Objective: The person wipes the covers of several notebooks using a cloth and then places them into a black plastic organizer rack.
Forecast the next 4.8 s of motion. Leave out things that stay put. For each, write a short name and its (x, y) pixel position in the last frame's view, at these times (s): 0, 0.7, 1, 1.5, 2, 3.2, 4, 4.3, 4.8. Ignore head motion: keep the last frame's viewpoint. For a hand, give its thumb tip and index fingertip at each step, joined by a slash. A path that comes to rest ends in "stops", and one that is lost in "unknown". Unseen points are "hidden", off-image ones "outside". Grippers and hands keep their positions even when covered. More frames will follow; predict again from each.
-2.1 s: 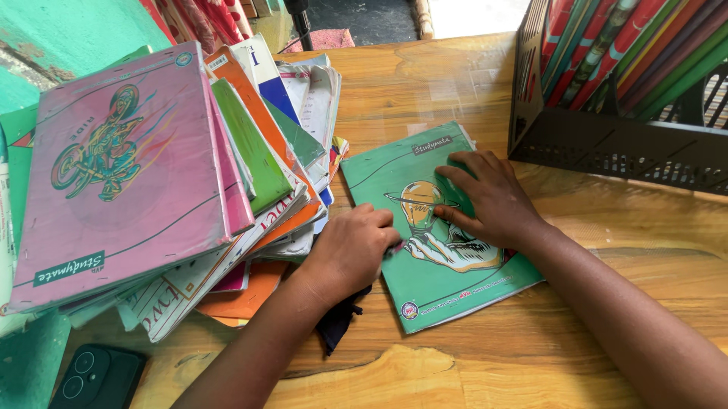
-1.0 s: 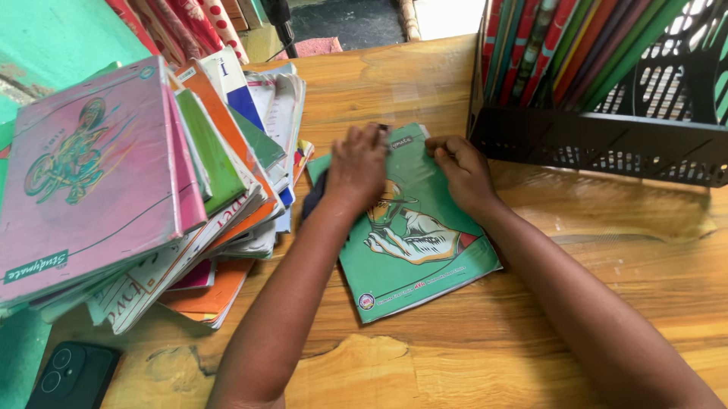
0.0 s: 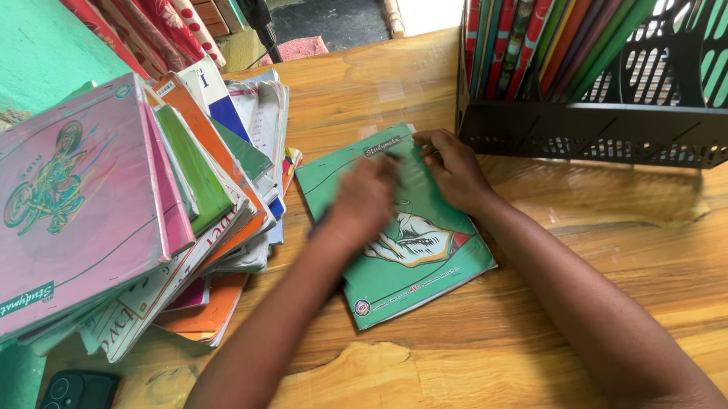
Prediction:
green notebook with lightbulb drawing: (394, 224) (387, 209) (387, 201) (376, 197) (381, 198) (375, 198) (379, 202) (379, 201) (397, 200)
dark cloth: (323, 222) (303, 281) (293, 222) (283, 245) (327, 247) (278, 254) (279, 281) (256, 280) (284, 293)
left hand: (387, 186)/(395, 172) (372, 205)/(357, 155) (384, 212)/(376, 171) (358, 275)/(377, 273) (431, 278)/(437, 274) (369, 264)/(374, 260) (373, 261)/(373, 256) (326, 230)/(323, 223) (380, 292)/(396, 266)
right hand: (427, 158)/(418, 139) (407, 170)/(406, 146) (413, 164)/(408, 142) (410, 163)/(405, 145) (409, 161)/(405, 143) (403, 169)/(399, 146) (403, 170)/(398, 147) (403, 174)/(397, 151) (390, 213)/(371, 176)

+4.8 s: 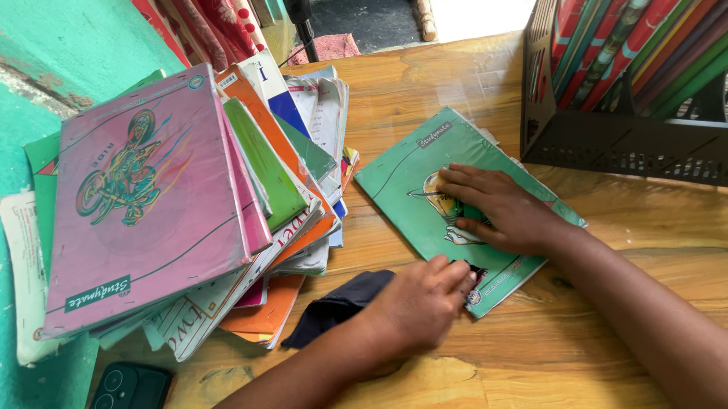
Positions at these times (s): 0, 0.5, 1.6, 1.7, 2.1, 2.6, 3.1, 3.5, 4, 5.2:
green notebook with lightbulb drawing: (466, 210) (465, 209) (466, 203) (465, 204) (464, 209) (499, 225) (482, 225) (469, 254) (471, 234) (455, 203)
dark cloth: (344, 301) (328, 296) (346, 299) (344, 295) (345, 317) (339, 307) (334, 337) (339, 330) (359, 366) (358, 323)
left hand: (449, 308)/(465, 281) (438, 289)/(445, 277) (452, 298)/(447, 297) (445, 294)/(442, 290) (382, 210)/(377, 179) (419, 284)/(414, 264) (379, 228)/(374, 225) (376, 210)/(374, 178) (397, 250)/(380, 220) (390, 223)/(392, 199)
right hand: (458, 223)/(439, 183) (458, 224)/(439, 183) (455, 220)/(438, 178) (456, 219)/(438, 177) (467, 229)/(442, 183) (428, 247)/(449, 186) (419, 274)/(428, 203) (409, 312)/(413, 232) (405, 284)/(416, 207) (436, 234)/(444, 166)

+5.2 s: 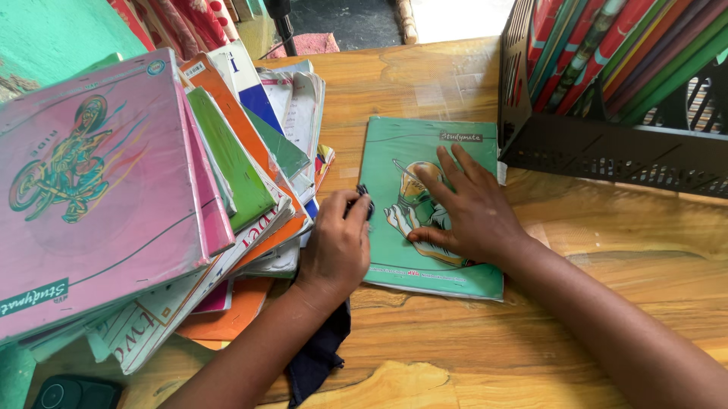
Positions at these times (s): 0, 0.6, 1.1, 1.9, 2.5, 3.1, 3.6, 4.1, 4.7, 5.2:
green notebook with lightbulb drawing: (430, 207) (416, 201) (415, 197) (432, 215) (423, 216) (627, 198) outside outside outside outside
dark cloth: (323, 343) (355, 375) (306, 358) (289, 363) (308, 274) stops
left hand: (364, 228)/(366, 203) (439, 293)/(441, 278) (343, 250)/(348, 249) (341, 225)/(335, 193) (378, 220)/(349, 218) (667, 256)/(658, 204) (667, 175)/(649, 114) (646, 145)/(646, 71) (642, 144)/(638, 79) (634, 145)/(650, 72)
right hand: (411, 238)/(419, 169) (421, 236)/(412, 174) (417, 232)/(412, 173) (446, 253)/(419, 193) (443, 250)/(416, 193) (606, 157)/(598, 100) outside outside outside outside

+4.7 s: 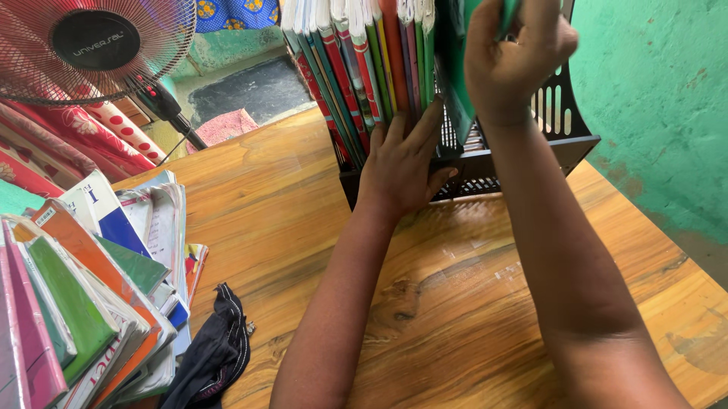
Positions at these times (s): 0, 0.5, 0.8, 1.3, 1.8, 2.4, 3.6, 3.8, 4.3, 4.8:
green notebook with lightbulb drawing: (457, 68) (449, 45) (443, 53) (440, 59) (426, 67) hidden hidden hidden hidden hidden
dark cloth: (212, 350) (212, 350) (212, 350) (212, 350) (212, 350) (212, 350) (212, 350) (212, 350) (199, 403) (226, 385)
pink notebook with motorbike drawing: (6, 329) (6, 329) (6, 329) (6, 329) (6, 329) (6, 329) (260, 278) (297, 209) (341, 264) (349, 251)
left hand: (453, 171)/(432, 122) (450, 172)/(437, 115) (448, 175)/(436, 114) (446, 179)/(434, 107) (443, 176)/(423, 115) (303, 306)/(281, 244) outside/(164, 375) (221, 369)/(128, 335) (275, 362)/(249, 323) (252, 363)/(256, 337)
right hand: outside (444, 29)/outside (444, 39)/outside (440, 61)/(452, 14) (428, 66)/(435, 22) (457, 101)/(470, 54) (288, 282)/(266, 278) (344, 226)/(348, 229) (301, 355)/(301, 308) (303, 276)/(303, 228)

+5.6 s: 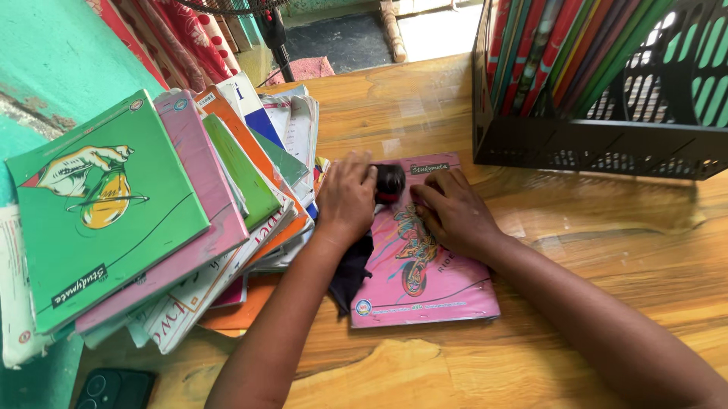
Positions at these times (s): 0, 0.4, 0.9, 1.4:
dark cloth: (355, 256) (373, 250) (366, 262) (350, 271)
left hand: (375, 190)/(377, 170) (417, 239)/(408, 206) (415, 228)/(398, 205) (395, 210)/(390, 196)

